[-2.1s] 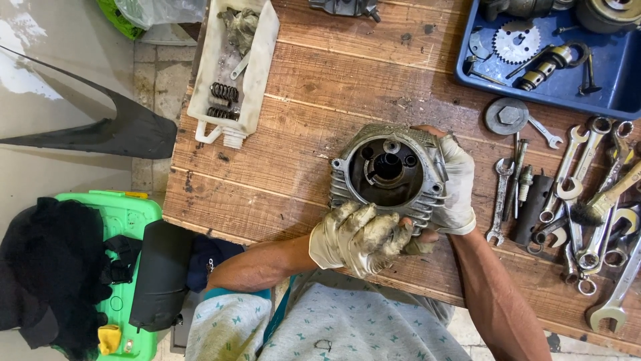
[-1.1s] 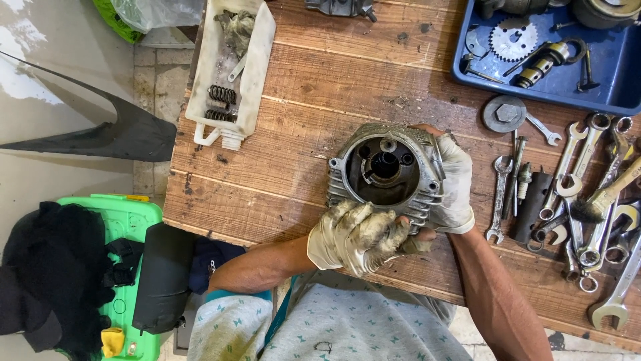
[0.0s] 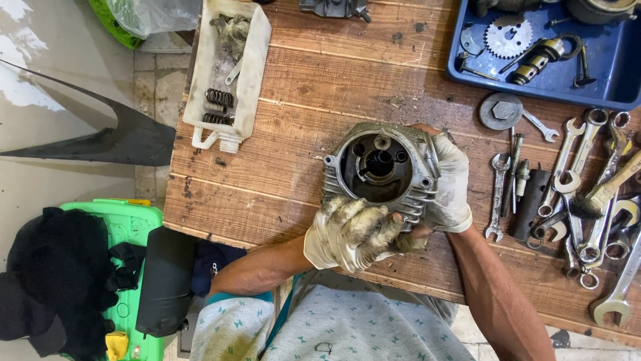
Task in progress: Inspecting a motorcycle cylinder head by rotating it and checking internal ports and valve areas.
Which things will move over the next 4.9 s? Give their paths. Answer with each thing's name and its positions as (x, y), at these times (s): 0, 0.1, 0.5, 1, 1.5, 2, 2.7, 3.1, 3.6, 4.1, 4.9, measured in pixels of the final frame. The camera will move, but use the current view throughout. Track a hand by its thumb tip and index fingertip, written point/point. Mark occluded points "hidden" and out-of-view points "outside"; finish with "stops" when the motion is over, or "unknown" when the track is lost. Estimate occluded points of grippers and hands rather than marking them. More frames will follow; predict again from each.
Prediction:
grey finned metal cylinder head: (381, 174) (378, 173) (364, 149) (348, 148) (338, 156) (338, 157) (338, 157) (337, 157) (335, 156) (334, 158) (338, 155)
left hand: (406, 223)/(392, 213) (400, 225)/(388, 215) (372, 198)/(347, 179) (288, 178)/(289, 169) (250, 150)/(262, 159) (261, 141)/(263, 145) (274, 137)/(262, 134) (266, 141)/(264, 144) (255, 139)/(264, 152) (249, 141)/(264, 159) (254, 151)/(273, 153)
right hand: (395, 163)/(409, 134) (396, 163)/(409, 136) (392, 148)/(403, 128) (395, 152)/(403, 142) (391, 172)/(399, 161) (390, 176)/(397, 164) (389, 177)/(396, 163) (388, 176)/(396, 162) (383, 177)/(389, 165) (384, 177)/(388, 168) (386, 172)/(387, 157)

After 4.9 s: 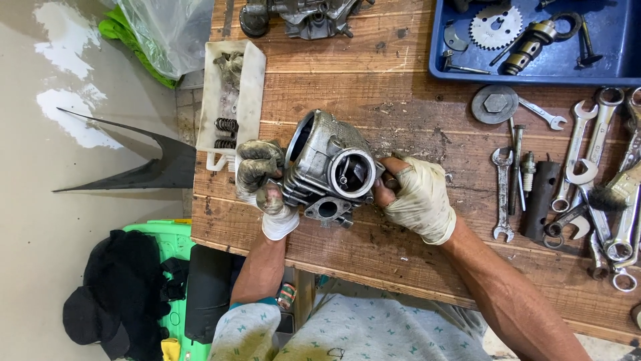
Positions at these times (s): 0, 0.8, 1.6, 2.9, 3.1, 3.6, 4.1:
grey finned metal cylinder head: (329, 166) (333, 162) (334, 162) (384, 168) (391, 161) (402, 158) (399, 181)
left hand: (252, 171)/(270, 170) (264, 168)/(274, 163) (277, 163)/(286, 147) (335, 131)/(352, 130) (335, 133)/(349, 127) (353, 149)/(331, 112) (401, 223)/(402, 143)
right hand: (377, 179)/(376, 164) (383, 173)/(382, 158) (382, 172)/(384, 156) (421, 160)/(438, 164) (431, 144)/(445, 147) (449, 129)/(457, 133) (421, 150)/(433, 156)

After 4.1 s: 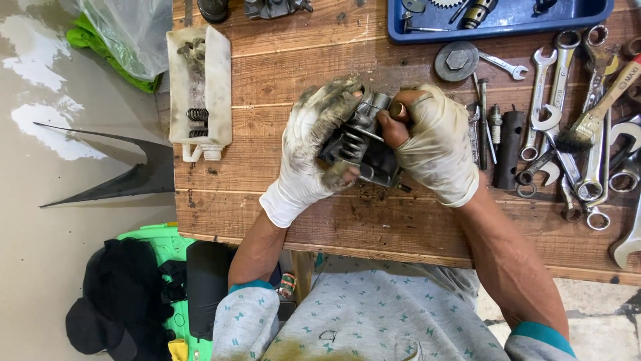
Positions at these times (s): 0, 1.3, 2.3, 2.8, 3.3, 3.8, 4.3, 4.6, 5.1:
grey finned metal cylinder head: (363, 138) (353, 128) (356, 121) (354, 120) (355, 120) (357, 121) stops
left hand: (364, 175)/(357, 96) (331, 125)/(351, 74) (326, 114)/(349, 70) (327, 115)/(349, 70) (326, 116)/(349, 70) (328, 117)/(350, 72) (332, 124)/(354, 73) (331, 126)/(352, 75) (333, 130)/(353, 76)
right hand: (383, 108)/(397, 111) (404, 119)/(395, 117) (410, 117)/(398, 117) stops

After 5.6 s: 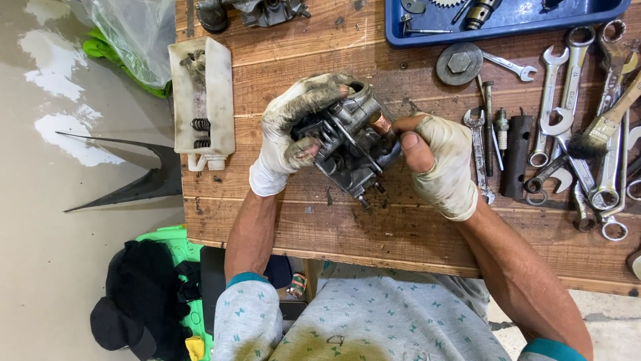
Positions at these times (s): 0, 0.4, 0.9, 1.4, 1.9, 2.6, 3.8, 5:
grey finned metal cylinder head: (350, 140) (348, 143) (346, 152) (350, 158) (357, 164) (355, 159) (342, 116) (334, 104)
left hand: (321, 153)/(342, 92) (318, 160)/(343, 97) (329, 179)/(351, 116) (333, 197)/(354, 125) (349, 207)/(373, 147) (341, 191)/(363, 138) (291, 98)/(308, 69) (276, 69)/(311, 51)
right hand: (408, 130)/(394, 131) (382, 154)/(388, 136) (385, 164)/(390, 157) (392, 172)/(394, 156) (398, 177)/(402, 166) (405, 181)/(403, 164) (389, 148)/(395, 104) (390, 135)/(388, 96)

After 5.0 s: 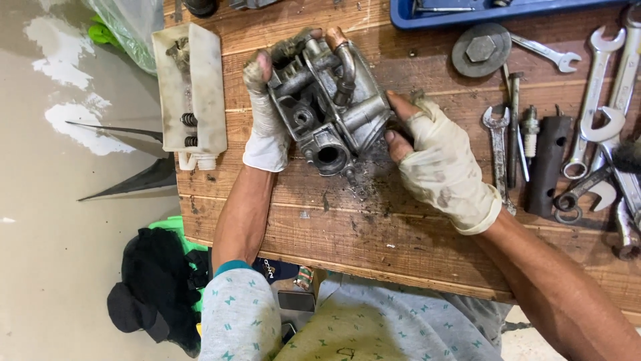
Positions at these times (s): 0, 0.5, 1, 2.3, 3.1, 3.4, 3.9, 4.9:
left hand: (253, 62)/(299, 38) (265, 35)/(329, 33) (249, 41)/(272, 23) (236, 57)/(253, 31) (261, 56)/(270, 29) (250, 47)/(269, 22) (262, 36)/(310, 22) (254, 43)/(272, 13)
right hand: (392, 136)/(391, 91) (404, 160)/(383, 101) (400, 160)/(378, 100) (361, 151)/(387, 103) (386, 140)/(389, 104) (383, 136)/(386, 101) (370, 133)/(387, 90) (373, 151)/(392, 101)

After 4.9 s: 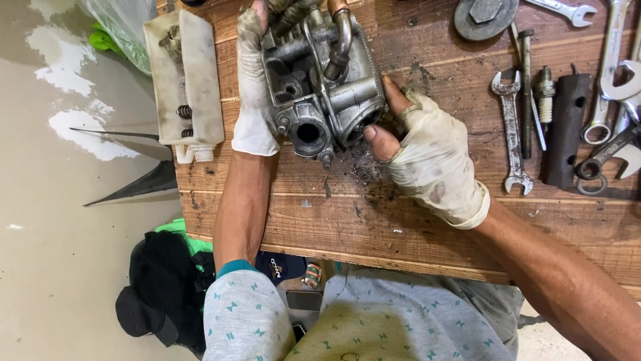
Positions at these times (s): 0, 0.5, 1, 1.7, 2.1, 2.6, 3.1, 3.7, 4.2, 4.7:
grey finned metal cylinder head: (322, 84) (323, 97) (324, 97) (326, 98) (327, 89) (314, 76) (295, 72) (292, 64) stops
left hand: (244, 27)/outside (249, 44)/(226, 24) (231, 83)/(202, 25) (325, 147)/(319, 72) (315, 123)/(318, 56) (285, 82)/(295, 30) (255, 56)/(274, 9) (246, 46)/(272, 4) (247, 48)/(272, 4) (252, 45)/(278, 10)
right hand: (370, 130)/(387, 76) (382, 135)/(385, 89) (386, 131)/(386, 91) (386, 130)/(385, 90) (379, 123)/(381, 79) (353, 116)/(376, 63) (337, 84)/(366, 19) (315, 79)/(330, 14) (315, 82)/(332, 16) (316, 85)/(333, 17)

